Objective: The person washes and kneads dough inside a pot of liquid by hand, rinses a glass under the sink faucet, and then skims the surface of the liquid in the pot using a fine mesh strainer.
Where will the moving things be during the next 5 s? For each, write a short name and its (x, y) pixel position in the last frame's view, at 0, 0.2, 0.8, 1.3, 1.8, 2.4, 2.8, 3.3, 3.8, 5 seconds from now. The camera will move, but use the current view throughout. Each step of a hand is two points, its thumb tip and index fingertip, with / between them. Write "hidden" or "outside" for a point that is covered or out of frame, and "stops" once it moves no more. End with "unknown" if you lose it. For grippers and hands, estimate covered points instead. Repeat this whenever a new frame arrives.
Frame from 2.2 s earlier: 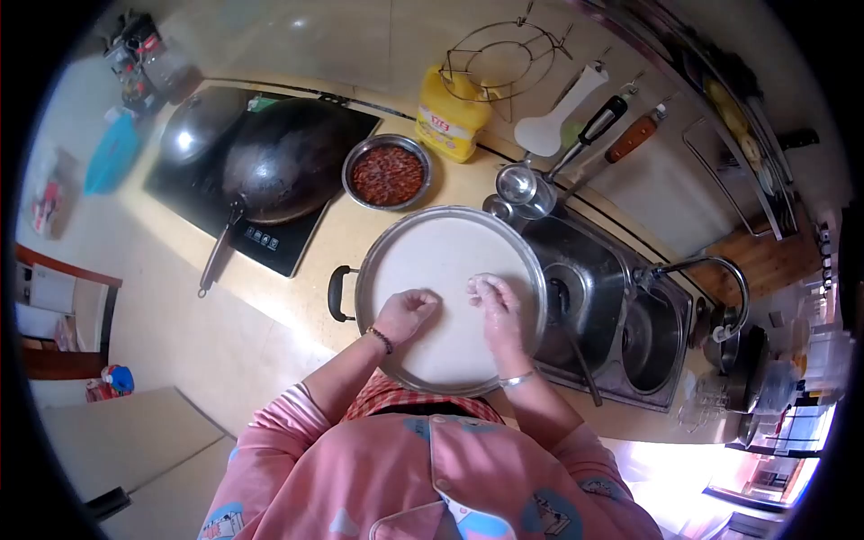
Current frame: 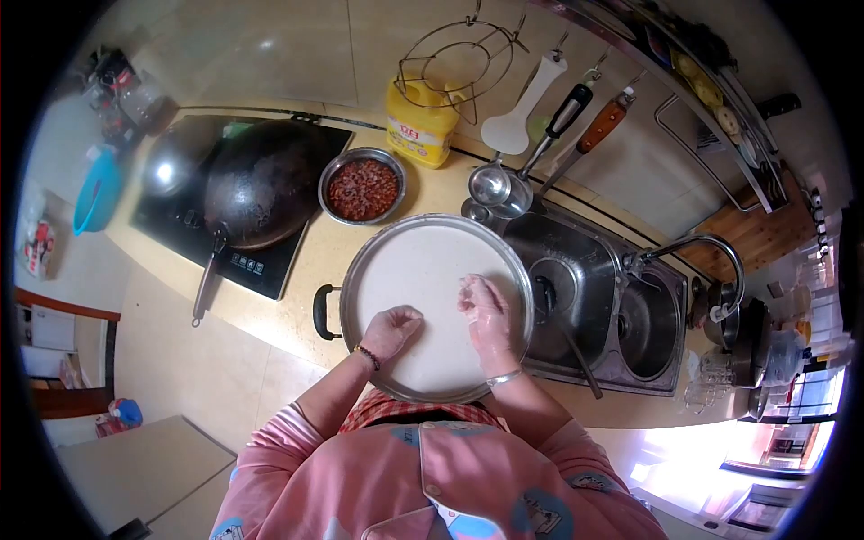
wet white dough lump: hidden hidden hidden hidden hidden hidden (426, 346) (429, 321) (437, 320) hidden
right hand: (479, 281)/(469, 281) (493, 279)/(465, 277) (450, 294)/(449, 289) (445, 288)/(442, 273) (480, 316)/(481, 317) (445, 352)/(454, 353) (421, 347)/(426, 347) (424, 316)/(415, 318) (445, 318)/(434, 319) (452, 301)/(450, 295)

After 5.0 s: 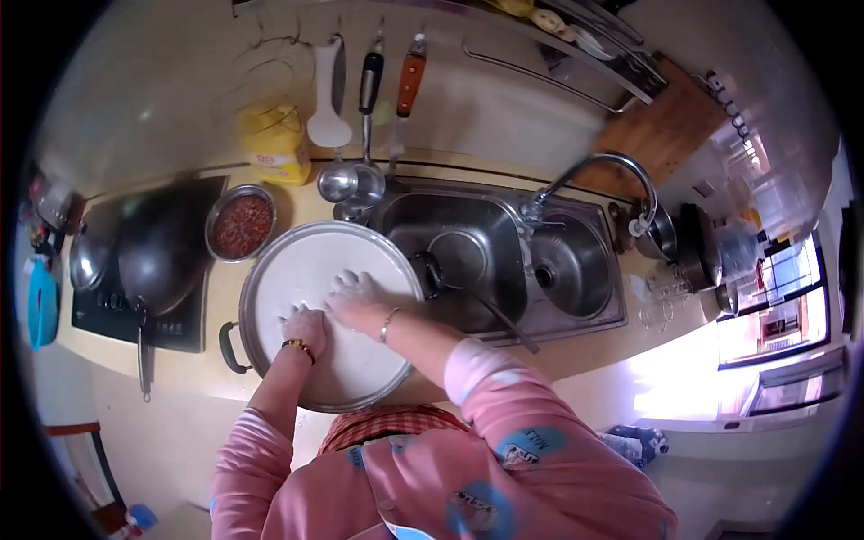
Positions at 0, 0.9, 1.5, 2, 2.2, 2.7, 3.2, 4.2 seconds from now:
wet white dough lump: hidden hidden (330, 338) (321, 315) (314, 308) hidden hidden hidden
left hand: (322, 317)/(321, 316) (315, 355)/(313, 358) (319, 354)/(316, 352) (314, 334)/(318, 317) (311, 325)/(313, 309) (306, 302)/(307, 299) (300, 295)/(299, 296) (309, 352)/(307, 355)
right hand: (340, 302)/(339, 298) (367, 337)/(369, 339) (329, 349)/(325, 346) (319, 307)/(308, 314) (320, 302)/(310, 301) (305, 282)/(319, 283) (319, 283)/(316, 278) (377, 322)/(379, 324)

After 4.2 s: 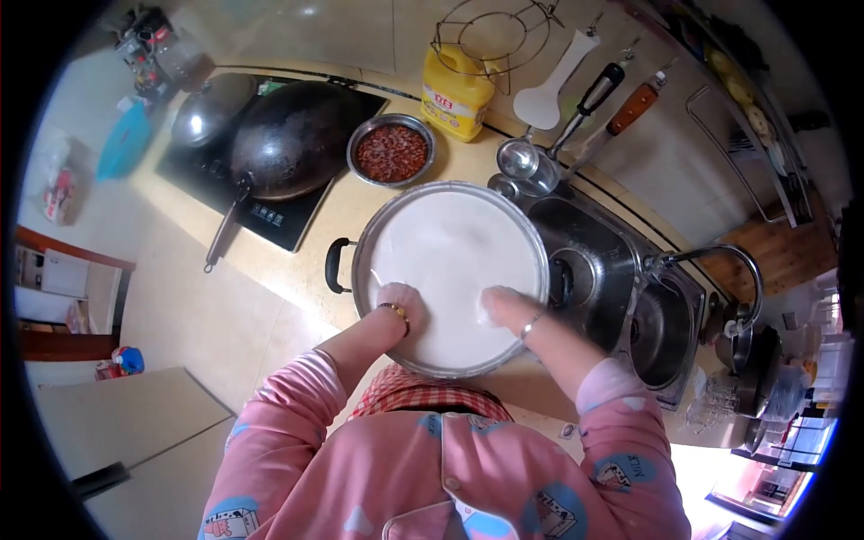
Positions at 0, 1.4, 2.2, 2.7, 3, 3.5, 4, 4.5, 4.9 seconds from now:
left hand: (410, 303)/(405, 303) (425, 278)/(443, 281) (428, 272)/(436, 273) (431, 249)/(429, 250) (428, 262)/(424, 264) (435, 294)/(434, 294) (442, 309)/(439, 310) (414, 294)/(412, 293) (422, 290)/(422, 291)
right hand: (491, 305)/(490, 307) (467, 271)/(448, 279) (476, 250)/(474, 258) (451, 245)/(453, 239) (464, 256)/(460, 244) (474, 294)/(472, 296) (457, 323)/(457, 325) (428, 316)/(427, 315) (442, 297)/(440, 296)

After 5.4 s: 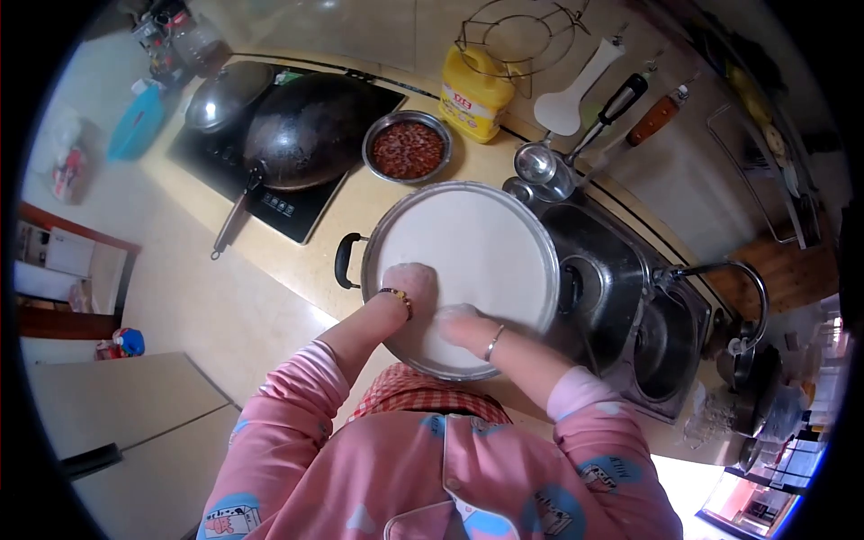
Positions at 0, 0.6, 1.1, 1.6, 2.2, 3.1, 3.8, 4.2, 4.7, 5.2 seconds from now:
left hand: (421, 289)/(419, 287) (417, 259)/(413, 258) (420, 281)/(416, 285) (433, 321)/(428, 322) (445, 297)/(448, 303) (452, 296)/(460, 288) (442, 291)/(430, 293) (423, 276)/(422, 272) (436, 301)/(431, 295) (429, 336)/(427, 336)
right hand: (445, 323)/(445, 326) (472, 279)/(473, 280) (506, 301)/(505, 302) (482, 335)/(483, 336) (446, 317)/(445, 304) (448, 291)/(455, 293) (467, 288)/(466, 284) (454, 269)/(456, 268) (494, 285)/(495, 287) (477, 342)/(476, 340)

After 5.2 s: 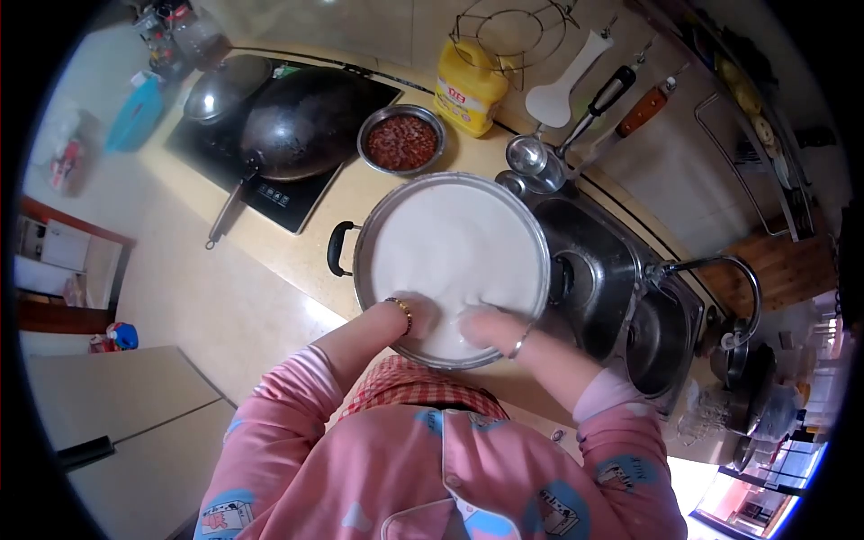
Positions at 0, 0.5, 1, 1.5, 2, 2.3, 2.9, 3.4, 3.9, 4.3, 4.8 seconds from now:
left hand: (421, 325)/(419, 325) (404, 288)/(403, 285) (444, 271)/(439, 274) (430, 320)/(429, 317) (410, 288)/(410, 290) (426, 267)/(425, 271) (432, 306)/(429, 307) (409, 290)/(406, 295) (428, 268)/(424, 270) (430, 298)/(424, 298) (420, 299)/(418, 303)
right hand: (468, 331)/(468, 330) (436, 293)/(438, 296) (486, 278)/(486, 280) (478, 323)/(479, 325) (439, 296)/(441, 299) (464, 273)/(466, 276) (472, 324)/(473, 326) (435, 294)/(436, 296) (473, 265)/(474, 267) (493, 296)/(492, 297) (449, 311)/(451, 312)

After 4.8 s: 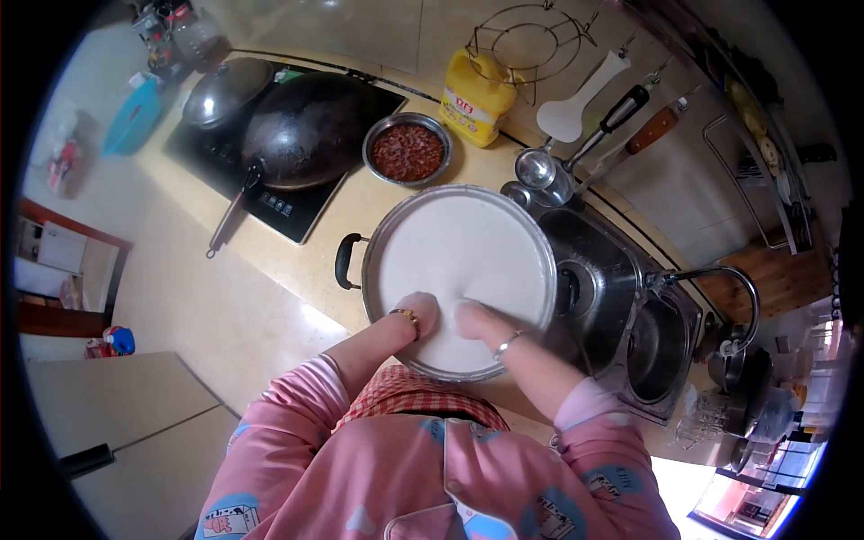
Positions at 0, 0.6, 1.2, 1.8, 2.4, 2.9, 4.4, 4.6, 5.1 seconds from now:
wet white dough lump: hidden (453, 302) (470, 285) hidden hidden hidden hidden hidden hidden
left hand: (427, 312)/(425, 315) (422, 298)/(420, 286) (432, 290)/(435, 283) (465, 307)/(477, 290) (453, 324)/(468, 314) (441, 283)/(437, 282) (506, 230)/(493, 225) (468, 263)/(464, 253) (462, 231)/(480, 246)
right hand: (455, 323)/(457, 323) (451, 282)/(443, 292) (469, 281)/(470, 279) (451, 283)/(453, 286) (454, 279)/(454, 283) (465, 279)/(462, 268) (513, 216)/(508, 232) (489, 243)/(483, 243) (519, 236)/(499, 243)

